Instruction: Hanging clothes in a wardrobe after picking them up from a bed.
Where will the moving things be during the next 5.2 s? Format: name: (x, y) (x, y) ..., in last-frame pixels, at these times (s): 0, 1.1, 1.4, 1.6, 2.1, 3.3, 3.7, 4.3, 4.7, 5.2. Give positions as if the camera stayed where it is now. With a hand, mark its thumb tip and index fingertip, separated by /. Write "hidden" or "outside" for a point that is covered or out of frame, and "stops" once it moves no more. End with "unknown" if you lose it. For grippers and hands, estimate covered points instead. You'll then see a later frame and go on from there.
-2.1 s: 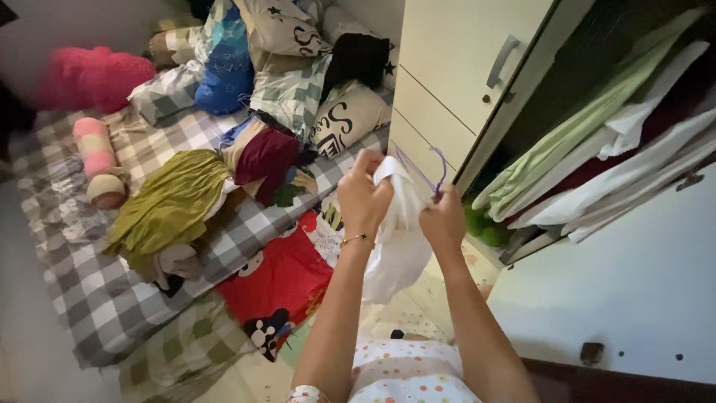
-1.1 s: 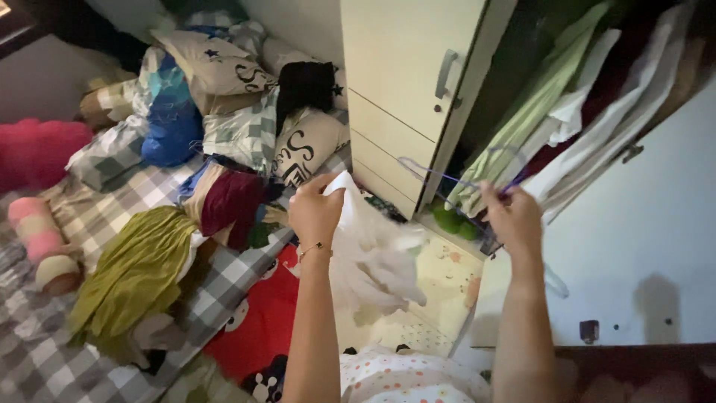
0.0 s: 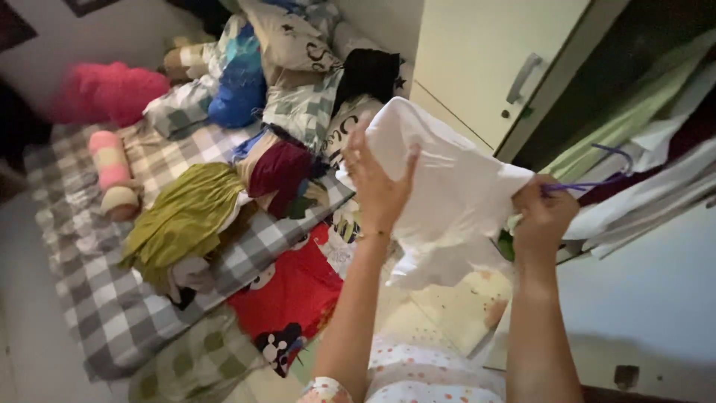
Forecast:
white blouse: (442, 190) (378, 226) (362, 212) (352, 213) (348, 220) (386, 201) (425, 211) (470, 199) (426, 215) (402, 210)
purple wire hanger: (554, 187) (446, 128) (403, 96) (411, 97) (335, 128) (416, 76) (452, 53) (471, 56) (474, 66) (442, 85)
left hand: (419, 153)/(381, 119) (421, 152)/(422, 135) (395, 112)/(388, 100) (397, 111)/(393, 104) (323, 138)/(319, 133) (405, 96)/(395, 95) (386, 126)/(383, 94) (408, 178)/(414, 148) (440, 142)/(440, 129) (418, 142)/(411, 143)
right hand: (527, 182)/(523, 198) (449, 151)/(449, 145) (493, 163)/(500, 158) (405, 193)/(428, 181) (464, 149)/(459, 151) (427, 89)/(429, 82) (462, 65)/(463, 63) (483, 59)/(484, 61) (482, 71)/(481, 73) (470, 172)/(451, 158)

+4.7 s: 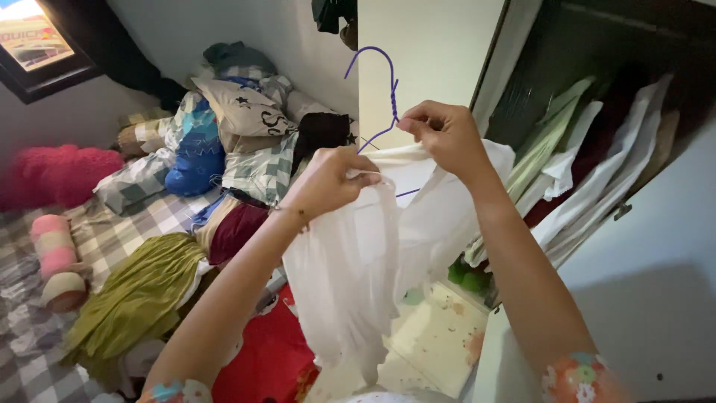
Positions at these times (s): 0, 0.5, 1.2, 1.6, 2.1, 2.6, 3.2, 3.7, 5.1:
white blouse: (375, 246) (355, 246) (341, 249) (357, 247) (363, 242) (359, 246) (364, 249) (366, 249) (366, 267)
purple wire hanger: (395, 120) (373, 136) (366, 142) (372, 132) (387, 138) (394, 141) (399, 145) (405, 139) (394, 179)
left hand: (376, 181)/(375, 171) (360, 184)/(356, 186) (359, 183)/(356, 189) (373, 174)/(358, 181) (376, 171)/(375, 183) (381, 183)/(378, 188) (388, 191)/(382, 192) (383, 191)/(371, 184) (352, 194)/(360, 188)
right hand: (402, 123)/(402, 125) (410, 206)/(391, 195) (376, 194)/(380, 187) (387, 188)/(386, 181) (398, 179)/(400, 153) (401, 179)/(401, 171) (403, 185)/(404, 177) (408, 184)/(398, 179) (393, 226)/(392, 201)

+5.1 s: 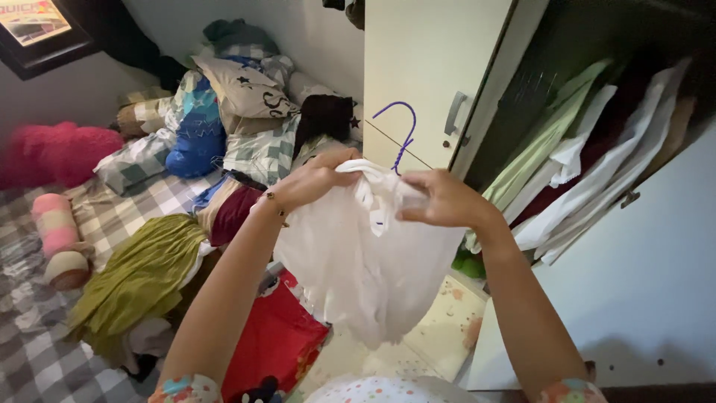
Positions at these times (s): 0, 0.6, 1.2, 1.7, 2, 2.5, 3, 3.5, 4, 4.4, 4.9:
white blouse: (369, 252) (361, 242) (361, 264) (367, 282) (365, 286) (355, 298) (360, 294) (361, 288) (355, 289) (356, 297) (357, 305)
purple wire hanger: (398, 162) (402, 160) (402, 184) (397, 209) (386, 213) (377, 223) (382, 223) (386, 218) (384, 219) (393, 226) (388, 228)
left hand: (355, 178)/(362, 171) (367, 172)/(371, 170) (373, 201)/(372, 198) (383, 248)/(371, 241) (378, 247)/(367, 238) (363, 258)/(358, 254) (368, 253)/(361, 247) (372, 246)/(364, 245) (369, 244)/(360, 237) (364, 270)/(358, 248) (376, 267)/(367, 253)
right hand: (397, 210)/(396, 185) (400, 215)/(390, 201) (394, 245)/(384, 228) (383, 255)/(377, 237) (380, 262)/(371, 243) (372, 272)/(366, 256) (374, 272)/(372, 257) (377, 269)/(371, 249) (374, 270)/(368, 253) (379, 268)/(381, 254) (381, 267)/(388, 258)

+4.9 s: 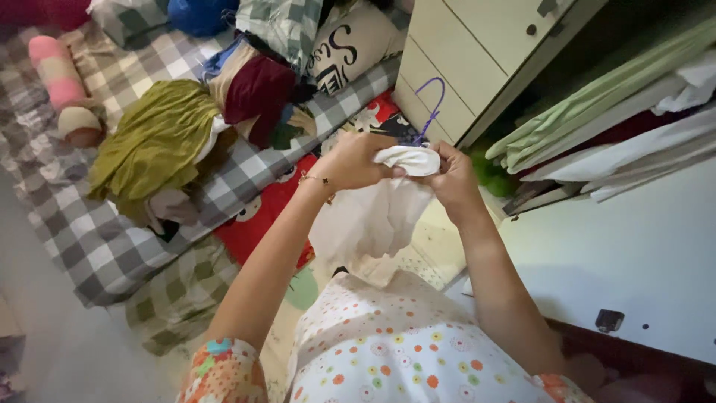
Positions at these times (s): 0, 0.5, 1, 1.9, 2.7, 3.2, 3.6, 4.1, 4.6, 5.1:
white blouse: (375, 210) (384, 197) (380, 206) (382, 208) (384, 212) (390, 187) (388, 177) (381, 195) (390, 190) (413, 175)
purple wire hanger: (426, 127) (434, 126) (441, 128) (439, 135) (430, 117) (414, 89) (406, 88) (421, 94) (466, 98) (474, 90)
left hand: (403, 174)/(395, 154) (413, 170)/(407, 154) (417, 173)/(411, 153) (418, 167)/(406, 167) (400, 143)/(402, 162) (411, 132)/(391, 147) (407, 137)/(385, 142) (417, 145)/(397, 130) (422, 157)/(413, 120) (395, 89)/(386, 84)
right hand: (408, 172)/(419, 163) (412, 176)/(413, 154) (419, 182)/(415, 158) (418, 180)/(413, 159) (400, 159)/(428, 149) (416, 158)/(417, 157) (407, 158)/(412, 154) (429, 151)/(429, 143) (449, 107)/(464, 86) (456, 95)/(454, 53)

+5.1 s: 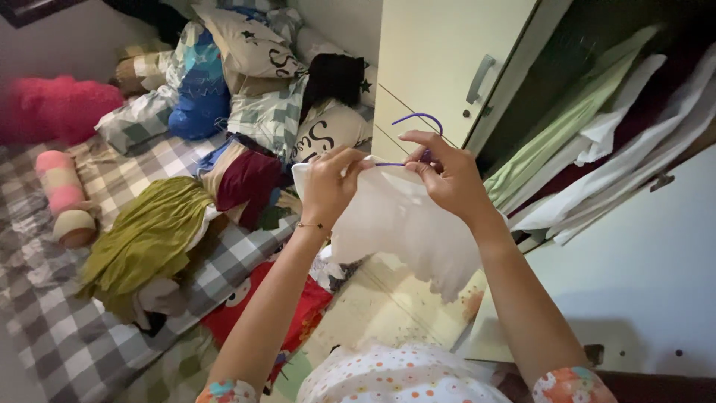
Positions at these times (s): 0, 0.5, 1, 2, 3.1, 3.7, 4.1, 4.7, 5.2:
white blouse: (392, 224) (414, 231) (404, 239) (405, 190) (537, 193) (546, 159) (543, 142) (525, 130) (515, 150)
purple wire hanger: (425, 157) (431, 136) (408, 140) (440, 111) (608, 92) (622, 52) (630, 24) hidden hidden
left hand: (370, 162)/(363, 159) (416, 167)/(412, 150) (402, 150)/(398, 153) (437, 117)/(434, 123) (616, 81)/(622, 83) (607, 41)/(611, 30) (566, 75)/(559, 75) (608, 63)/(609, 43) (581, 96)/(582, 87)
right hand: (414, 162)/(406, 134) (418, 149)/(405, 112) (485, 188)/(472, 207) (508, 168)/(514, 149) (585, 154)/(588, 135) (605, 94)/(611, 81) (637, 38)/(644, 24) (639, 46)/(655, 43) (663, 66)/(666, 66)

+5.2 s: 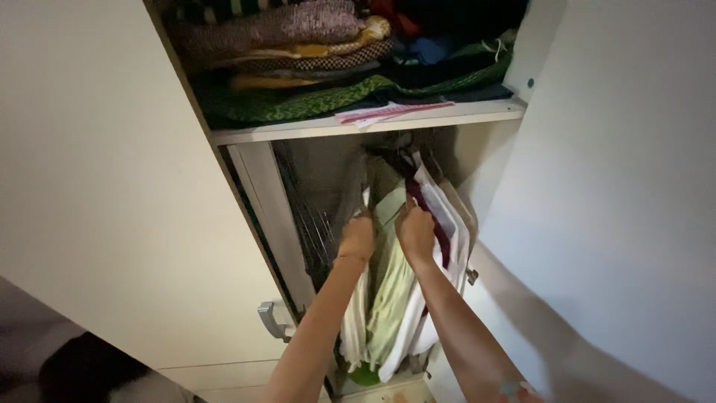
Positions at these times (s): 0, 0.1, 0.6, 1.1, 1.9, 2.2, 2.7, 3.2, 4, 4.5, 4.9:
white blouse: (356, 302) (362, 300) (375, 303) (368, 282) (368, 282) (368, 282) (368, 282) (368, 282) (368, 282) (368, 282) hidden
left hand: (365, 237)/(359, 226) (376, 236)/(368, 230) (385, 219)/(371, 218) (377, 233)/(375, 225) outside outside outside outside unknown
right hand: (404, 205)/(405, 199) (406, 209)/(408, 200) (393, 216)/(395, 195) (422, 241)/(418, 234) (365, 353)/(357, 347) outside outside outside outside outside outside

